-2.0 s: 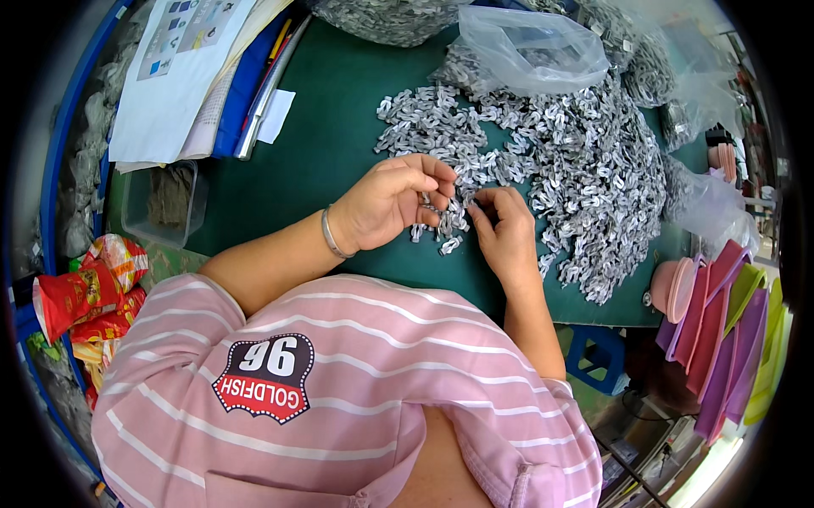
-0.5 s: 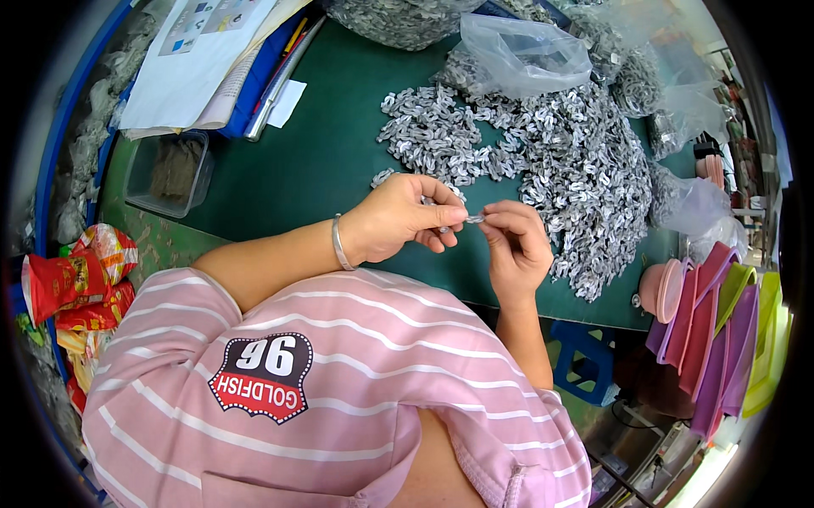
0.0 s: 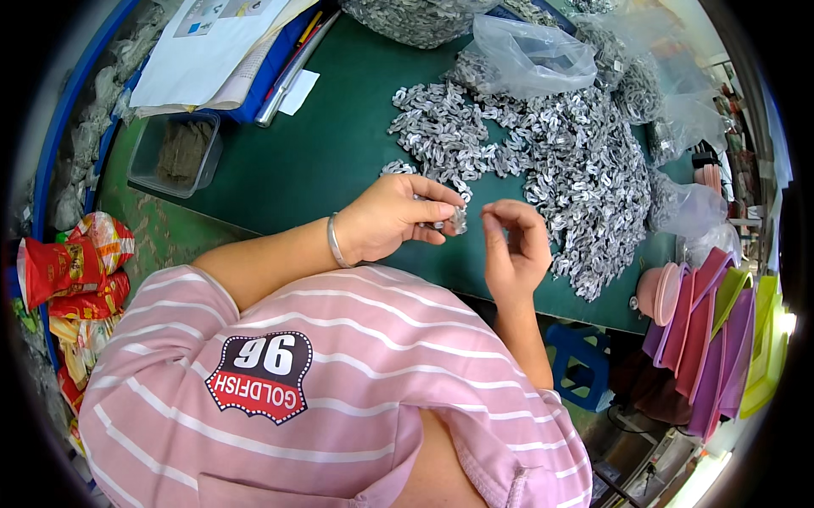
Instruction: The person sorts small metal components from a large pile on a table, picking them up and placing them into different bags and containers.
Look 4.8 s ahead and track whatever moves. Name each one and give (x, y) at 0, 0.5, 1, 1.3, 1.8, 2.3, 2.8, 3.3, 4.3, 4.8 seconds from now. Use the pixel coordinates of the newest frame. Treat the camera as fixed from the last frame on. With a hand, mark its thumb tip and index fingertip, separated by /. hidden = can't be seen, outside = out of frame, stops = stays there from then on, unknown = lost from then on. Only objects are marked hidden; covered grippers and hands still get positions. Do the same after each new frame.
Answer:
handful of small metal components: (435, 222) (406, 209) (425, 213) (428, 205) (410, 210) (421, 199) (415, 214) (411, 203) stops
small metal clip: hidden (462, 189) (470, 206) (460, 200) hidden hidden hidden hidden hidden hidden
small metal clip: hidden hidden hidden hidden (468, 206) (466, 206) (451, 202) hidden hidden hidden
left hand: (451, 207)/(459, 205) (432, 190)/(432, 190) (454, 206)/(454, 209) (448, 195)/(456, 192) (438, 193)/(441, 192) (453, 204)/(453, 208) (443, 196)/(456, 202) (440, 190)/(439, 197) (432, 177)/(432, 184) (437, 184)/(437, 189)
right hand: (487, 217)/(497, 210) (470, 191)/(473, 185) (476, 206)/(488, 201) (481, 206)/(489, 198) (466, 210)/(475, 204) (473, 214)/(486, 195) (490, 199)/(490, 191) (469, 216)/(474, 211) (448, 213)/(457, 205) (460, 219)/(466, 207)

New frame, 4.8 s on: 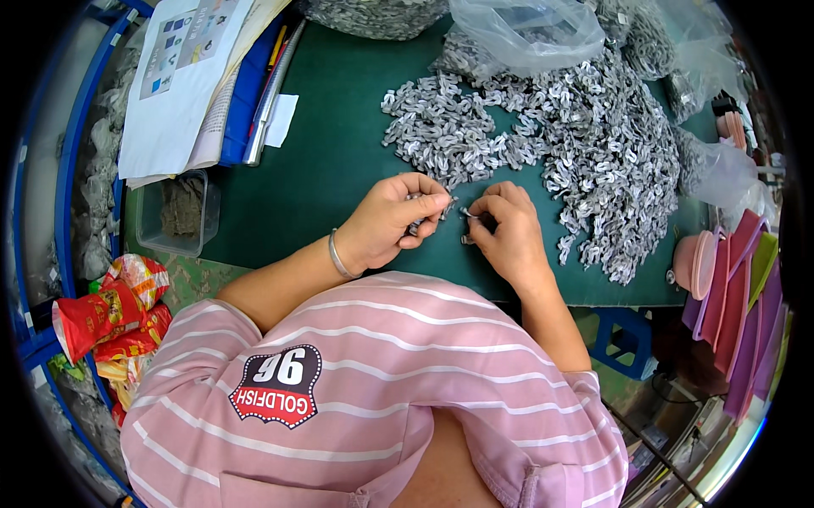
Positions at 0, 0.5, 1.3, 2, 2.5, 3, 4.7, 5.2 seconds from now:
handful of small metal components: (415, 221) (421, 219) (428, 212) (409, 216) (433, 213) (409, 215) (406, 207) (382, 170)
small metal clip: hidden (472, 239) (472, 239) (469, 241) (466, 222) hidden hidden hidden
left hand: (443, 196)/(444, 200) (454, 209)/(457, 208) (461, 216)/(455, 217) (429, 180)/(438, 183) (464, 231)/(461, 214) (428, 172)/(434, 192) (419, 164)/(431, 172) (391, 133)/(405, 133)
right hand: (477, 220)/(482, 208) (472, 220)/(485, 206) (483, 225)/(487, 218) (481, 242)/(477, 224) (477, 227)/(479, 219) (464, 214)/(460, 200) (469, 216)/(471, 207) (453, 209)/(465, 199)

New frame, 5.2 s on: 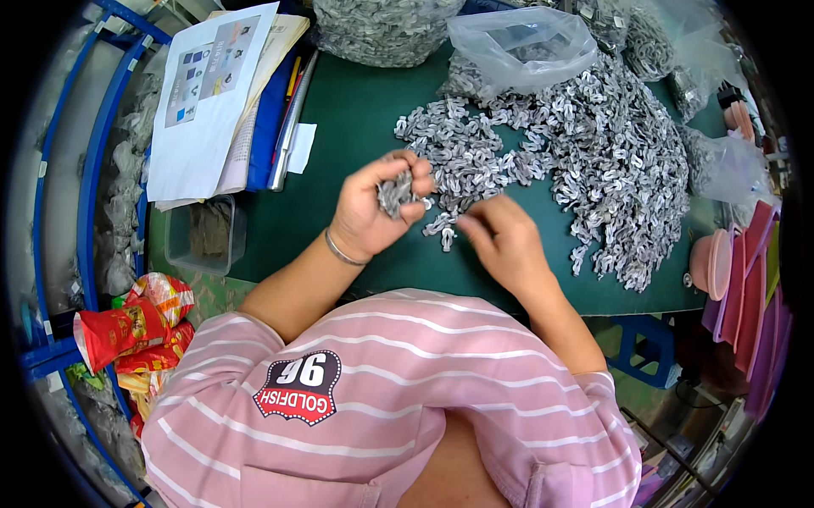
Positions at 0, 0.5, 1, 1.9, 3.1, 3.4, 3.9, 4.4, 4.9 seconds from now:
small metal clip: (474, 224) (469, 223) (482, 221) (412, 179) hidden hidden hidden hidden hidden
left hand: (401, 158)/(414, 158) outside (476, 137)/(472, 119) (400, 181)/(420, 183) (438, 207)/(443, 201) (439, 206)/(442, 202) (448, 209)/(459, 208) (427, 193)/(432, 194) (452, 227)/(452, 216)
right hand: (465, 227)/(476, 216) (470, 234)/(477, 227) (484, 229)/(492, 220) (443, 247)/(429, 237) (464, 214)/(467, 206) (465, 217)/(466, 212) (468, 226)/(491, 208) (465, 232)/(464, 219) (479, 225)/(475, 222)

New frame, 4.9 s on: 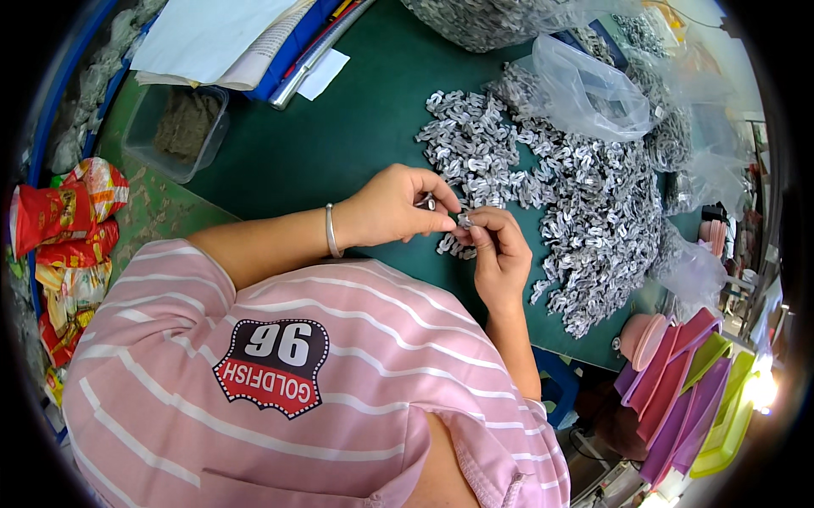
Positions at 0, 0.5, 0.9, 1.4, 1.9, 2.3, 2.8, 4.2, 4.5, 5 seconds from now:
handful of small metal components: (426, 203) (431, 216) (416, 191) (429, 201) (415, 214) (436, 190) (432, 189) (416, 195) (423, 192) (438, 199)
small metal clip: hidden hidden hidden hidden hidden (492, 195) (471, 205) hidden hidden hidden
small metal clip: hidden hidden hidden hidden hidden hidden hidden (459, 191) (462, 190) (476, 209)
left hand: (451, 219)/(452, 208) (449, 192)/(461, 203) (445, 202)/(443, 200) (454, 210)/(457, 212) (449, 193)/(450, 203) (465, 209)/(465, 198) (458, 193)/(472, 192) (445, 173)/(446, 185) (450, 173)/(451, 183) (469, 214)/(475, 200)
right hand: (471, 226)/(470, 222) (473, 228)/(479, 224) (467, 211)/(469, 203) (464, 225)/(469, 220) (501, 177)/(507, 170) (498, 204)/(500, 195) (489, 217)/(505, 204) (474, 181)/(479, 164) (487, 191)/(497, 175) (476, 211)/(478, 198)

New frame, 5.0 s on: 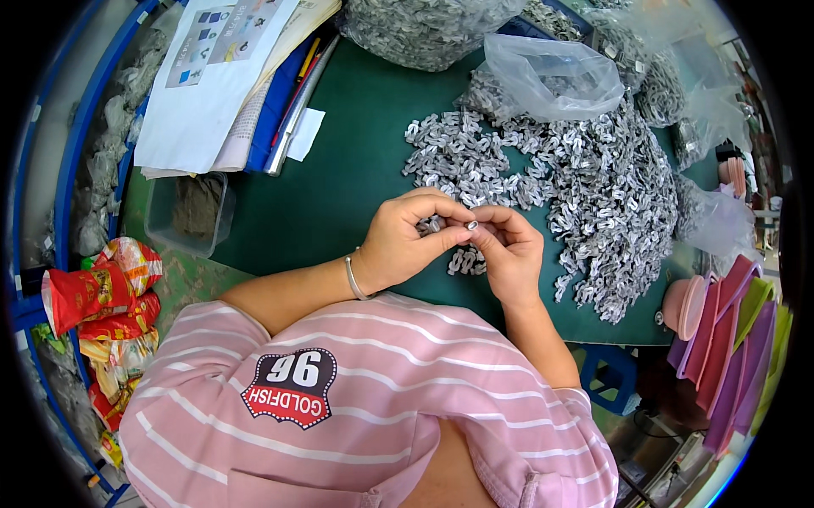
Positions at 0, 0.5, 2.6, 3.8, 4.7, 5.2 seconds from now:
handful of small metal components: (431, 226) (433, 212) hidden (411, 180) (436, 220) (426, 197)
left hand: (464, 233)/(467, 218) (457, 211)/(465, 214) unknown
right hand: (472, 227)/(472, 215) (476, 227)/(490, 212) (495, 213)/(496, 210) (480, 207)/(485, 196) (488, 214)/(507, 197) (492, 209)/(497, 196)

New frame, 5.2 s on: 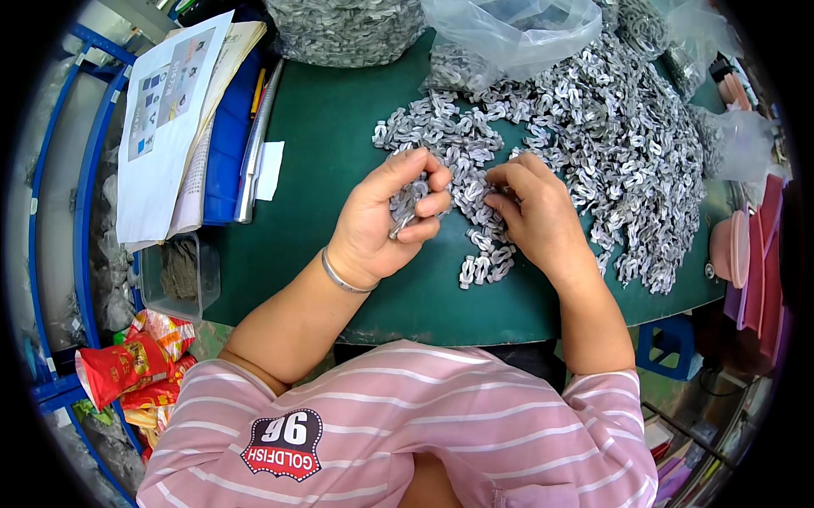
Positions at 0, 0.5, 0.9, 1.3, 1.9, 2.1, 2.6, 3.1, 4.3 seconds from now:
handful of small metal components: (406, 204) (429, 202) (424, 211) (423, 204) (429, 208) (432, 210) (399, 201) hidden hidden
small metal clip: hidden hidden (476, 186) (472, 186) (503, 185) (492, 199) hidden hidden hidden
left hand: (417, 154)/(430, 162) (469, 191)/(468, 201) (459, 177)/(464, 192) (469, 202)/(466, 196) (462, 186)/(470, 198) (468, 193)/(476, 204) (397, 129)/(430, 138) unknown
right hand: (495, 198)/(497, 182) (505, 189)/(511, 183) (499, 211)/(500, 206) (491, 196)/(490, 189) (494, 191)/(518, 156) (485, 201)/(514, 164) (496, 181)/(493, 171) (486, 192)/(484, 180) (500, 218)/(498, 201)

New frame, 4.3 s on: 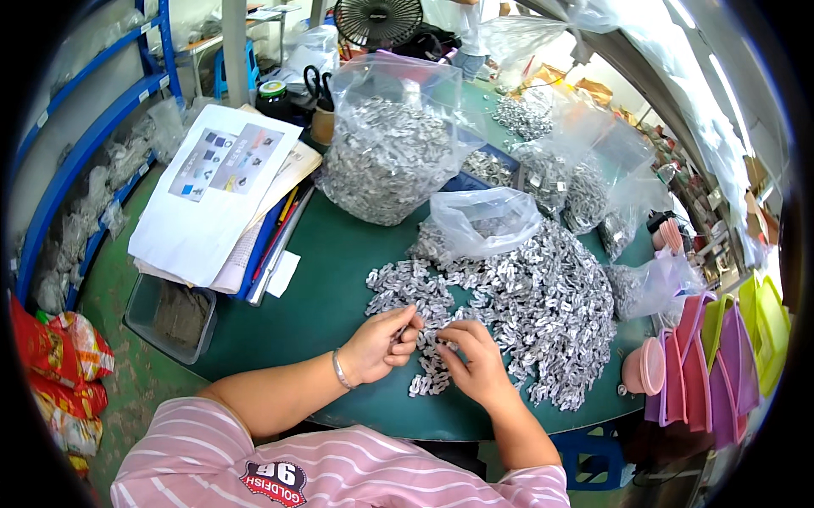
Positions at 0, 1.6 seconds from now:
handful of small metal components: (398, 335) (415, 361)
left hand: (411, 308)/(416, 326) (439, 370)/(443, 360)
right hand: (444, 351)/(445, 339) (457, 372)/(460, 360)

